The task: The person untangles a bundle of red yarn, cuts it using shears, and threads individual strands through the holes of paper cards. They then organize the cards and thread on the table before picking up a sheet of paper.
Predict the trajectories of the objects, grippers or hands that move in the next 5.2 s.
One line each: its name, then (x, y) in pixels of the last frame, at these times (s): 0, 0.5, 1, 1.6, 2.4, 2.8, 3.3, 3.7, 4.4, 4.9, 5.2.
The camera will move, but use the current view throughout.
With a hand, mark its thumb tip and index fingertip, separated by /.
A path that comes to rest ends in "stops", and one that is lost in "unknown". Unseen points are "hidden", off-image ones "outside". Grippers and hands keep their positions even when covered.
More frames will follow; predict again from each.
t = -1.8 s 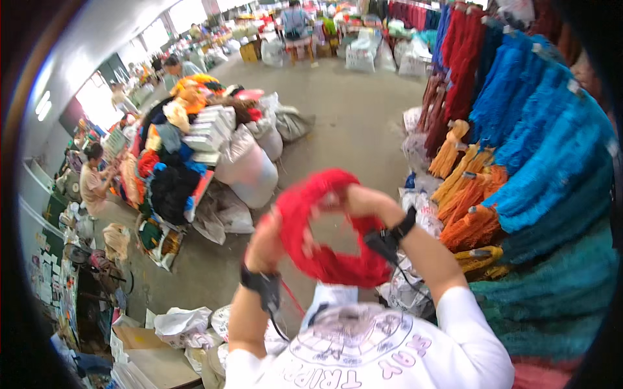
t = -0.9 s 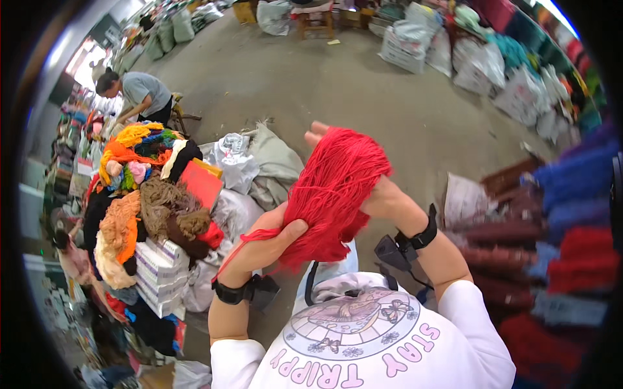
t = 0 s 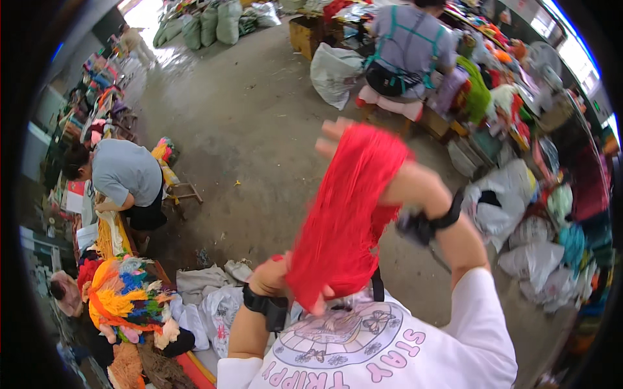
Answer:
red yarn skein: (346, 214) (285, 15) outside outside outside outside outside outside outside outside (460, 1)
left hand: (290, 254)/(323, 279) (217, 50)/(229, 53) (217, 6)/(231, 4) outside outside outside outside outside outside outside outside/(455, 0)
right hand: (349, 189)/(326, 147) outside outside outside outside outside outside outside outside outside (467, 2)/(470, 4)

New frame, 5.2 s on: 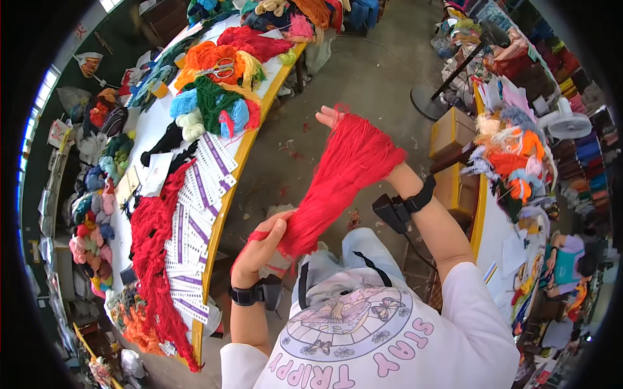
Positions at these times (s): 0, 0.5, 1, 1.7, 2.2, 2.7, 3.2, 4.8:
red yarn skein: (341, 180) (327, 108) (300, 115) (238, 169) (236, 210) (237, 177) (238, 149) (252, 184)
large shears with white and yellow handles: (218, 71) (218, 71) (218, 71) (218, 71) (218, 71) (218, 71) (218, 71) (296, 87)
left hand: (280, 220)/(294, 212) (103, 163)/(111, 155) (122, 153)/(126, 146) (230, 197)/(219, 178) (234, 245)/(242, 244) (219, 265)/(221, 253) (224, 214)/(211, 197) (262, 180)/(263, 184)
right hand: (347, 128)/(326, 111) (318, 105)/(310, 91) (291, 108)/(288, 94) (228, 170)/(219, 159) (244, 197)/(232, 190) (242, 145)/(232, 135) (208, 162)/(192, 152) (295, 90)/(292, 88)

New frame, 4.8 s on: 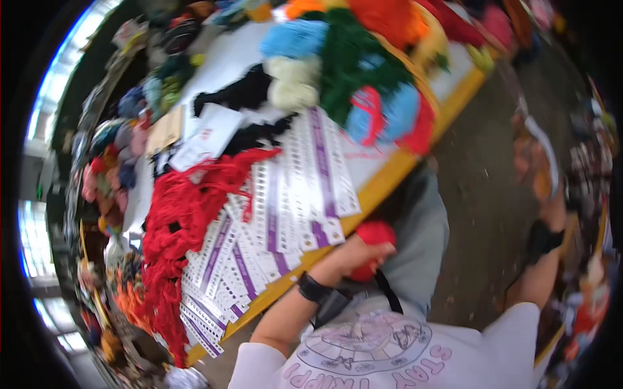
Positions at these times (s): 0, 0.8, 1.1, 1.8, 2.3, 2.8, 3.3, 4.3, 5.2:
red yarn skein: (373, 243) (397, 241) (400, 243) (405, 247) (432, 248) (465, 219) (465, 217) (478, 210) (523, 238)
large shears with white and yellow handles: (531, 136) (415, 276) (407, 275) (416, 280) (434, 276) (454, 265) (454, 257) (475, 251) (573, 217)
left hand: (394, 250)/(390, 254) (404, 259)/(393, 268) (403, 255)/(387, 269) (408, 257)/(396, 261) (422, 265)/(406, 262) (466, 220)/(452, 226) (468, 216)/(452, 211) (486, 167)/(481, 189) (502, 274)/(511, 271)
right hand: (529, 143)/(518, 127) (417, 289)/(405, 291) (408, 290)/(401, 288) (417, 295)/(410, 296) (441, 278)/(422, 287) (472, 273)/(434, 273) (459, 265)/(443, 274) (479, 265)/(460, 253) (559, 192)/(558, 179)

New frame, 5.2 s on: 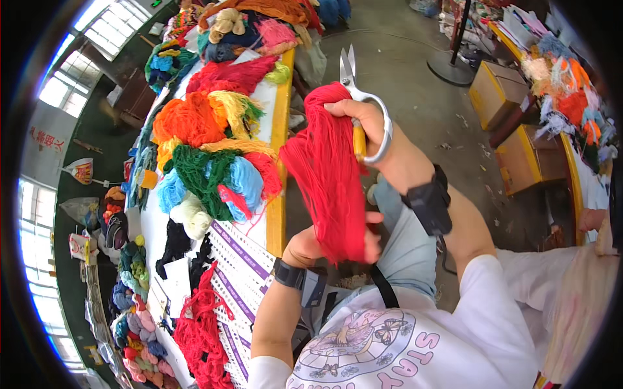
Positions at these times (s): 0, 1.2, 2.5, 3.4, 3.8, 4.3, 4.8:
red yarn skein: (329, 175) (333, 210) (330, 215) (335, 241) (336, 207) (345, 213) (375, 214)
large shears with white and yellow handles: (360, 102) (405, 230) (384, 214) (329, 225) (382, 178) (364, 196) (389, 187)
left hand: (320, 219)/(362, 199) (353, 219)/(360, 193) (345, 227)/(355, 212) (354, 258)/(350, 260) (316, 186)/(347, 190) (323, 181)/(339, 181) (347, 221)/(345, 210)
right hand: (333, 109)/(323, 105) (419, 225)/(397, 253) (390, 203)/(379, 238) (346, 232)/(340, 215) (364, 214)/(359, 183) (361, 231)/(344, 201) (394, 224)/(368, 209)

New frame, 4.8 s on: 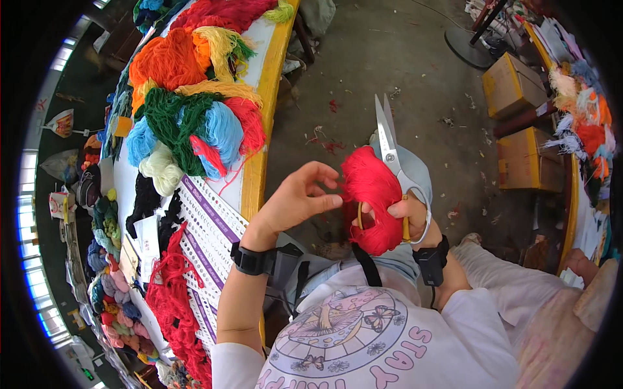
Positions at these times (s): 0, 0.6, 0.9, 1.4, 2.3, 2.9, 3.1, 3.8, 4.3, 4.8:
red yarn skein: (372, 194) (405, 182) (428, 176) (424, 172) (435, 173) (405, 151) (373, 119) (311, 178) (303, 170) (308, 169)
large shears with white and yellow handles: (394, 165) (426, 158) (457, 153) (447, 144) (458, 145) (446, 124) (439, 81) (432, 109) (377, 226) (372, 219)
left hand: (337, 198)/(336, 183) (264, 153)/(260, 158) (226, 140)/(225, 143) (359, 170)/(357, 163) (333, 156)/(328, 155) (359, 205)/(358, 158) (353, 207)/(359, 149) (255, 112)/(294, 102) (257, 123)/(302, 111) (278, 126)/(306, 114)
right hand: (395, 213)/(364, 186) (434, 178)/(412, 173) (460, 173)/(441, 161) (460, 172)/(442, 167) (455, 170)/(445, 157) (434, 117)/(410, 107) (397, 55)/(371, 53) (429, 115)/(421, 112) (401, 254)/(364, 243) (393, 245)/(358, 232)

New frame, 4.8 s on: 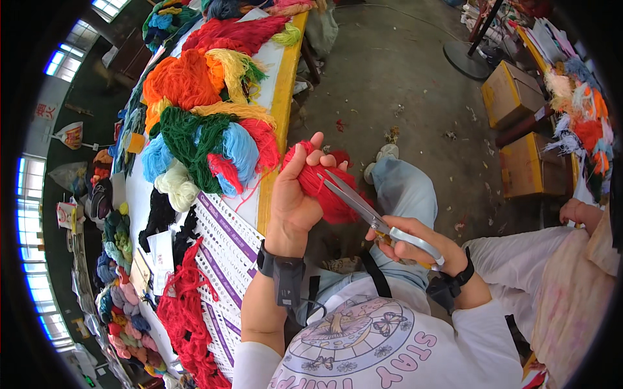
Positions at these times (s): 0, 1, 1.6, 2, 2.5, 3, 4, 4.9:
red yarn skein: (323, 185) (330, 183) (320, 186) (181, 180) (218, 235) (222, 232) (209, 237) (162, 259)
large shears with white and yellow handles: (384, 228) (371, 155) (441, 148) (408, 154) (356, 182) (304, 229) (260, 196) (195, 99)
left hand: (295, 145)/(321, 135) (311, 201)/(362, 176) (255, 162)/(271, 161) (45, 200)/(49, 152) (157, 227)/(164, 230) (241, 216)/(241, 230) (221, 220)/(229, 214) (60, 275)/(63, 257)
right hand: (403, 248)/(371, 242) (353, 191)/(352, 168) (431, 163)/(423, 140) (403, 164)/(417, 149) (347, 200)/(357, 183) (300, 240)/(303, 238) (252, 225)/(253, 211) (195, 110)/(196, 91)

